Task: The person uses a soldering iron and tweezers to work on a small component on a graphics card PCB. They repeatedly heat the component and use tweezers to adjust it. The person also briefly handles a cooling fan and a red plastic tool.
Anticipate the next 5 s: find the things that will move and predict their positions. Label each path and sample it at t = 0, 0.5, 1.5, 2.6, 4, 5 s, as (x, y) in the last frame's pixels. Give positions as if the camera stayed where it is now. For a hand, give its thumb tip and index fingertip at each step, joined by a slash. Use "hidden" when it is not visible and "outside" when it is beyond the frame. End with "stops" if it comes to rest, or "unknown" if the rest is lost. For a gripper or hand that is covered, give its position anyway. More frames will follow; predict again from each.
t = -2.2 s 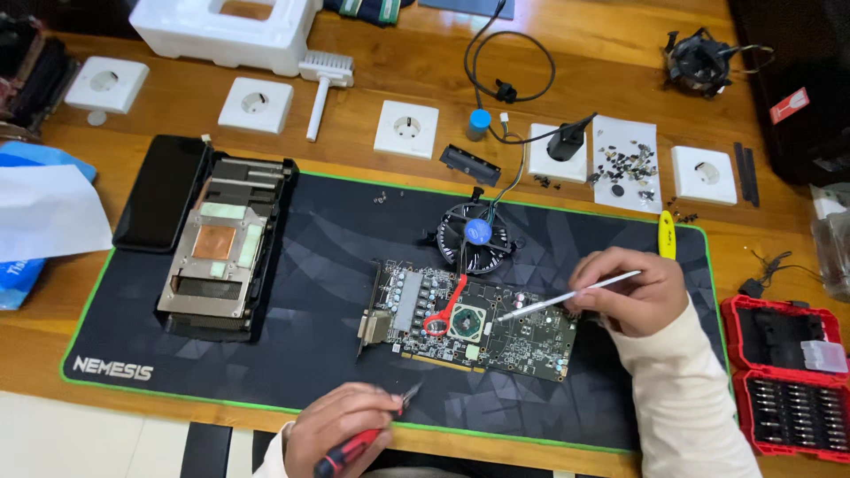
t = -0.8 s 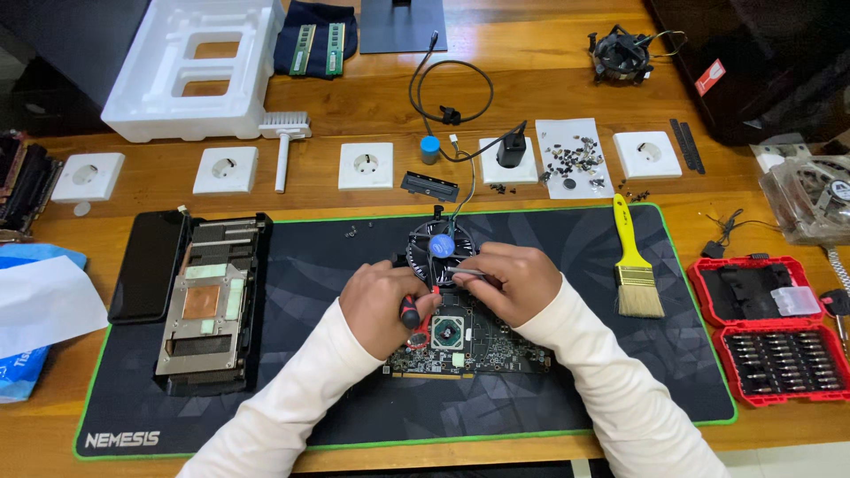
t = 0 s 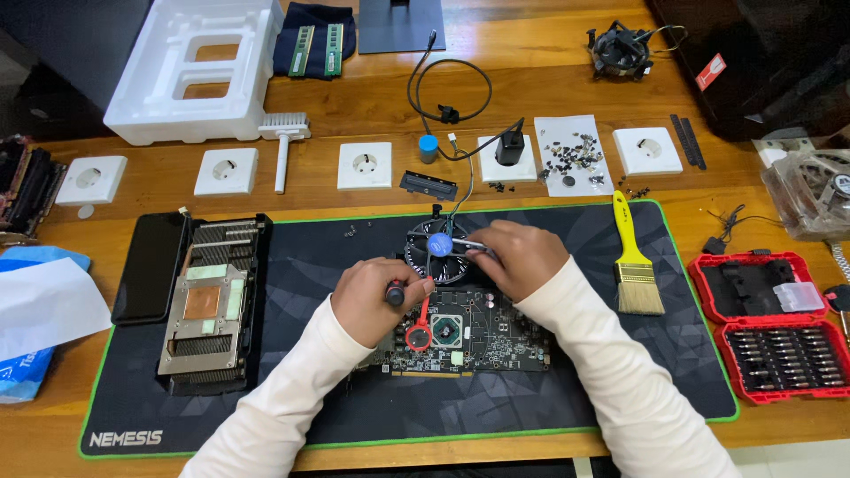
red and black screwdriver: (396, 291) (394, 290) (400, 290) (403, 295) (401, 293) (369, 280)
thin metal tweezers: (466, 244) (464, 255) (457, 254) (463, 248) (463, 269) (448, 262)
red plastic magnifier: (420, 331) (419, 330) (417, 329) (419, 326) (428, 319) (448, 325)
left hand: (428, 283)/(416, 297) (428, 279)/(417, 294) (429, 283)/(417, 296) (429, 287)/(425, 297) (432, 283)/(424, 291) (408, 258)/(401, 269)
right hand: (475, 253)/(470, 242) (465, 262)/(460, 253) (460, 269)/(461, 255) (469, 259)/(468, 249) (457, 270)/(454, 267) (446, 284)/(468, 287)

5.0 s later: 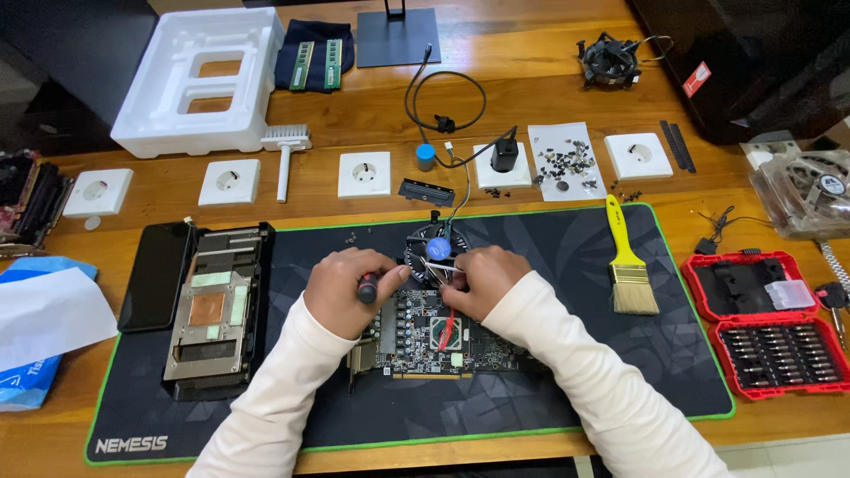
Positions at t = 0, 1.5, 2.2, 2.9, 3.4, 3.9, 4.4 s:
red and black screwdriver: (368, 287) (385, 297) (399, 303) stops
red plastic magnifier: (446, 331) (477, 279) (454, 291) (447, 297) (443, 307) stops
left hand: (405, 265)/(399, 276) (434, 289)/(418, 278) (421, 280)/(417, 276) (422, 286)/(419, 279) (413, 288)/(411, 288) (422, 283)/(411, 289) (422, 283)/(412, 287)
right hand: (443, 290)/(466, 292) (441, 259)/(434, 256) (445, 264)/(435, 259) (444, 273)/(441, 273) (439, 280)/(441, 279) stops

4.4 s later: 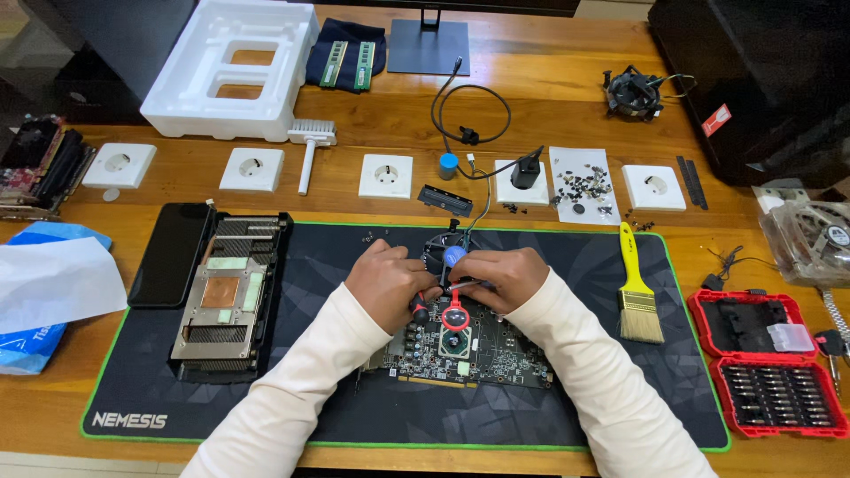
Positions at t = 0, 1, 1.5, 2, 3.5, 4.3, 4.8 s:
red and black screwdriver: (418, 309) (406, 330) (416, 350) (407, 350) (409, 343) (369, 275) (392, 278)
thin metal tweezers: (464, 284) (461, 287) (461, 290) (457, 290) (460, 289) (550, 264) (500, 288)
red plastic magnifier: (456, 315) (451, 321) (451, 325) (439, 322) stops
left hand: (438, 288)/(427, 291) (462, 341)/(445, 310) (451, 341)/(437, 320) (432, 334)/(421, 321) (441, 337)/(429, 320) (387, 287)/(396, 285) (398, 286)/(402, 278)
right hand: (455, 288)/(455, 281) (455, 289)/(452, 287) (453, 290)/(450, 288) (451, 290)/(448, 288) (454, 293)/(450, 289) (552, 253)/(527, 265) (504, 283)/(496, 289)

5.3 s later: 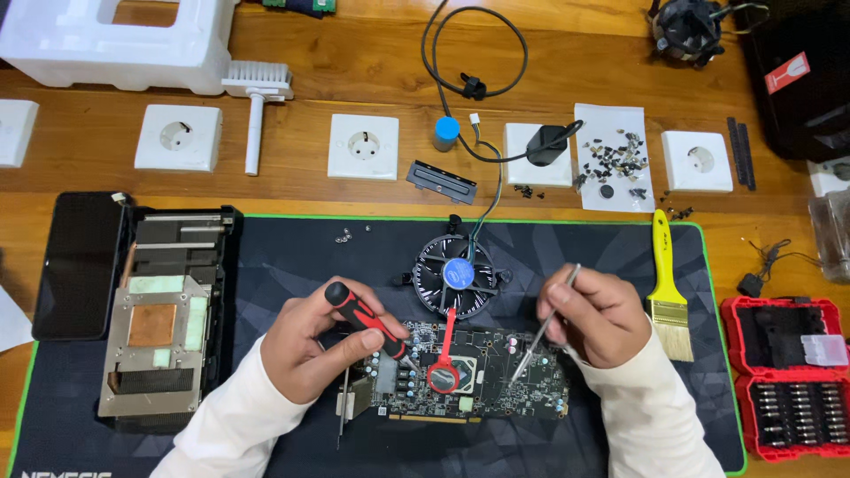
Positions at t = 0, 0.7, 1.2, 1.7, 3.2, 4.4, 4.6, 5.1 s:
red and black screwdriver: (368, 321) (381, 333) (391, 337) stops
thin metal tweezers: (546, 323) (506, 318) (499, 322) stops
left hand: (377, 334)/(378, 314) (391, 346)/(389, 327) (400, 353)/(400, 330) (401, 346)/(398, 328) (399, 353)/(407, 333) stops
right hand: (553, 286)/(547, 315) (521, 301)/(506, 315) (511, 307)/(498, 319) (513, 308)/(498, 320) (514, 308)/(502, 322) (511, 310)/(499, 322) (503, 322)/(494, 324) (489, 338)/(482, 334)

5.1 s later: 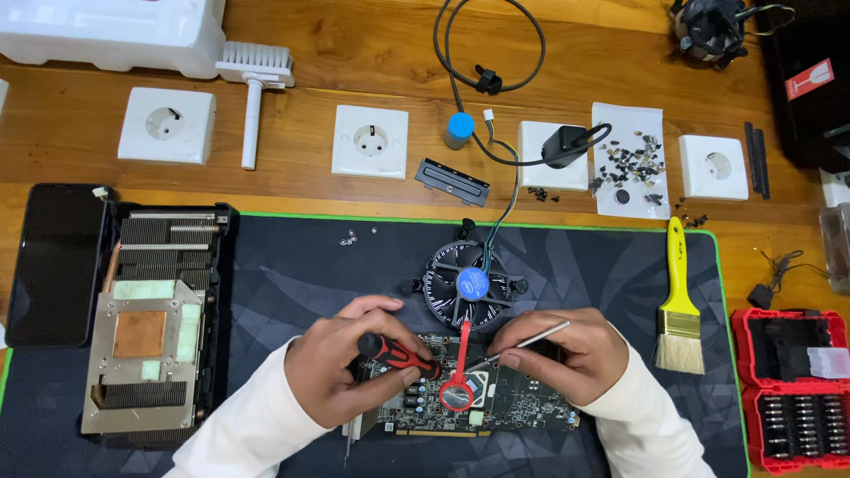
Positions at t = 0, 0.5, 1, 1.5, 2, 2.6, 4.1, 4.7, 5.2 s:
red and black screwdriver: (401, 356) (405, 357) (404, 357) (391, 352) (232, 358) (346, 344) (368, 399) (448, 355) (449, 355)
thin metal tweezers: (519, 345) (520, 343) (519, 341) (548, 326) (648, 291) (596, 340) (567, 329) (535, 281) (525, 272)
left hand: (416, 371)/(417, 353) (419, 372)/(419, 353) (418, 374)/(422, 353) (408, 369)/(405, 354) (278, 378)/(285, 373) (372, 375)/(368, 315) (390, 367)/(398, 353) (440, 343)/(464, 343) (444, 329)/(457, 338)
right hand: (506, 356)/(498, 351) (507, 350)/(498, 347) (507, 350)/(499, 348) (545, 327)/(534, 331) (618, 304)/(590, 305) (577, 362)/(600, 376) (542, 329)/(536, 327) (529, 292)/(526, 282) (522, 285)/(520, 270)

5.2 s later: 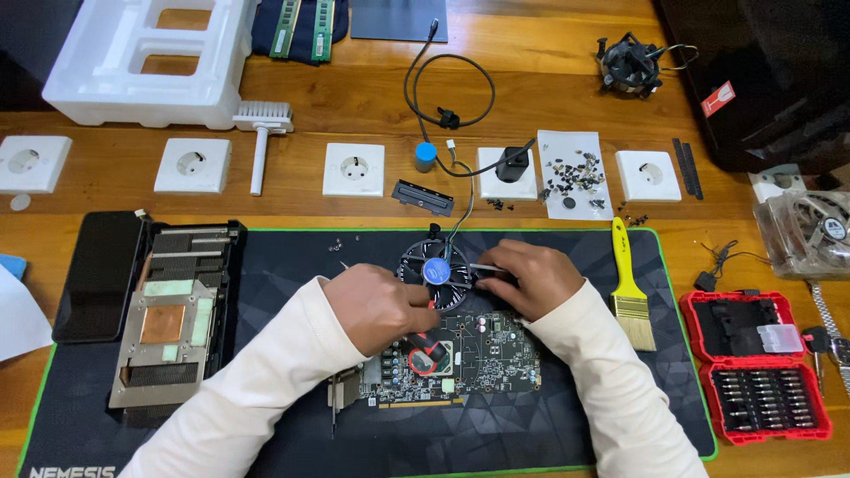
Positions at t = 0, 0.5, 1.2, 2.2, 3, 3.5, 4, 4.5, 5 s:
red and black screwdriver: (420, 340) (415, 343) (406, 297) (408, 287) (404, 286) (402, 287) (409, 302) (423, 327) (432, 341)
thin metal tweezers: (483, 268) (477, 270) (449, 333) (436, 329) (452, 319) (505, 313) (477, 314) (502, 318) (486, 329)
red plastic magnifier: (424, 352) (421, 351) (418, 348) (419, 349) (404, 342) (460, 338) (438, 333) (457, 311) (447, 317)
left hand: (415, 319)/(425, 325) (415, 322)/(419, 329) (398, 301)/(407, 292) (406, 296)/(412, 285) (408, 295)/(411, 282) (407, 292)/(407, 286) (418, 310)/(417, 308) (442, 337)/(443, 300) (425, 335)/(433, 314)
right hand: (481, 279)/(480, 267) (477, 283)/(476, 269) (448, 326)/(438, 327) (433, 314)/(430, 305) (441, 312)/(436, 314) (493, 309)/(487, 307) (478, 308)/(469, 306) (483, 302)/(478, 301) (477, 311)/(473, 309)

